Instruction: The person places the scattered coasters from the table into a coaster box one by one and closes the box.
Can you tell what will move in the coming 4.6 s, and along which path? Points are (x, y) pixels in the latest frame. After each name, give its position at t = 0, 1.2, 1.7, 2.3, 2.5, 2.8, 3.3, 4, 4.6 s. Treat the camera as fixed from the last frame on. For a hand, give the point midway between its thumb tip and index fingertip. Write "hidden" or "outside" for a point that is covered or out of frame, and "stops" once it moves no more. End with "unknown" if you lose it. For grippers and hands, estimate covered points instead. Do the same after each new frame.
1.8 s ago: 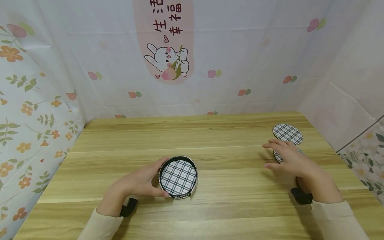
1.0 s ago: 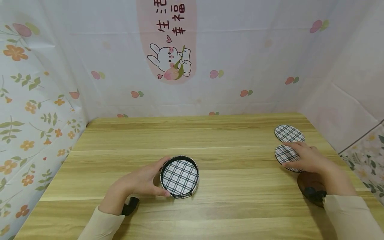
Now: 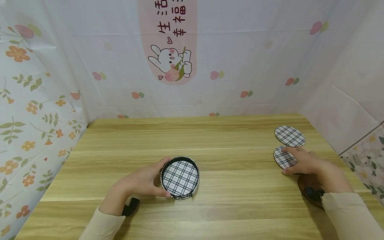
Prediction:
round plaid coaster: (289, 159) (278, 161) (269, 159) (254, 156) (248, 156) (239, 157) (224, 160) (201, 168) (182, 175)
right hand: (285, 161) (277, 164) (268, 162) (254, 159) (248, 160) (239, 160) (224, 163) (201, 172) (183, 180)

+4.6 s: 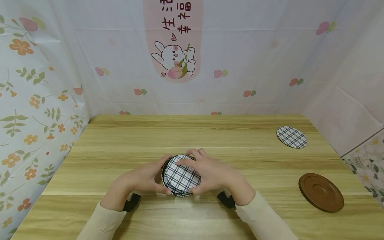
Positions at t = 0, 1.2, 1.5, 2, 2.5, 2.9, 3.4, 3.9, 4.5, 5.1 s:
right hand: (185, 178) (183, 179) (184, 178) (207, 164) (234, 152) (251, 142) (264, 136) (273, 137) (283, 137) (288, 140)

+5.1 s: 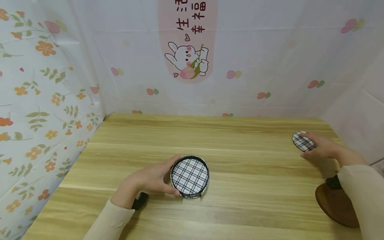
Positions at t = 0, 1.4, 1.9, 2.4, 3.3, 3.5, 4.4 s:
round plaid coaster: (307, 143) (305, 146) (305, 147) (301, 145) (283, 145) (276, 146) (243, 150)
right hand: (305, 145) (305, 147) (304, 149) (300, 148) (281, 149) (274, 151) (243, 155)

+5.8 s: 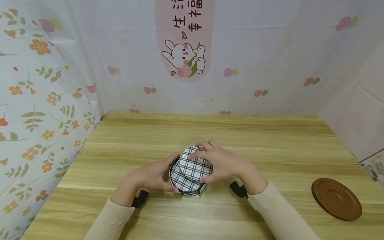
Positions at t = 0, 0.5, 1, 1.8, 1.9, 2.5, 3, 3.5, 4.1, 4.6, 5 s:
round plaid coaster: (196, 164) (188, 170) (186, 174) stops
right hand: (197, 171) (189, 178) (188, 182) (197, 177) (202, 176) (238, 169) (271, 171) (308, 181) (324, 191) (327, 193) (323, 192)

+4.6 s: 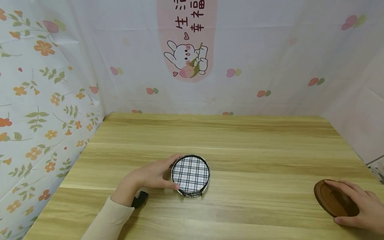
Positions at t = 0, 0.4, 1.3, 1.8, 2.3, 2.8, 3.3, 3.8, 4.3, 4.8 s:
round brown wooden lid: (339, 201) (336, 200) (315, 191) (294, 185) (272, 177) (254, 174) (240, 171) (228, 170) (212, 171) (197, 172)
right hand: (332, 196) (328, 195) (312, 188) (291, 185) (268, 179) (252, 177) (237, 175) (225, 174) (209, 175) (194, 177)

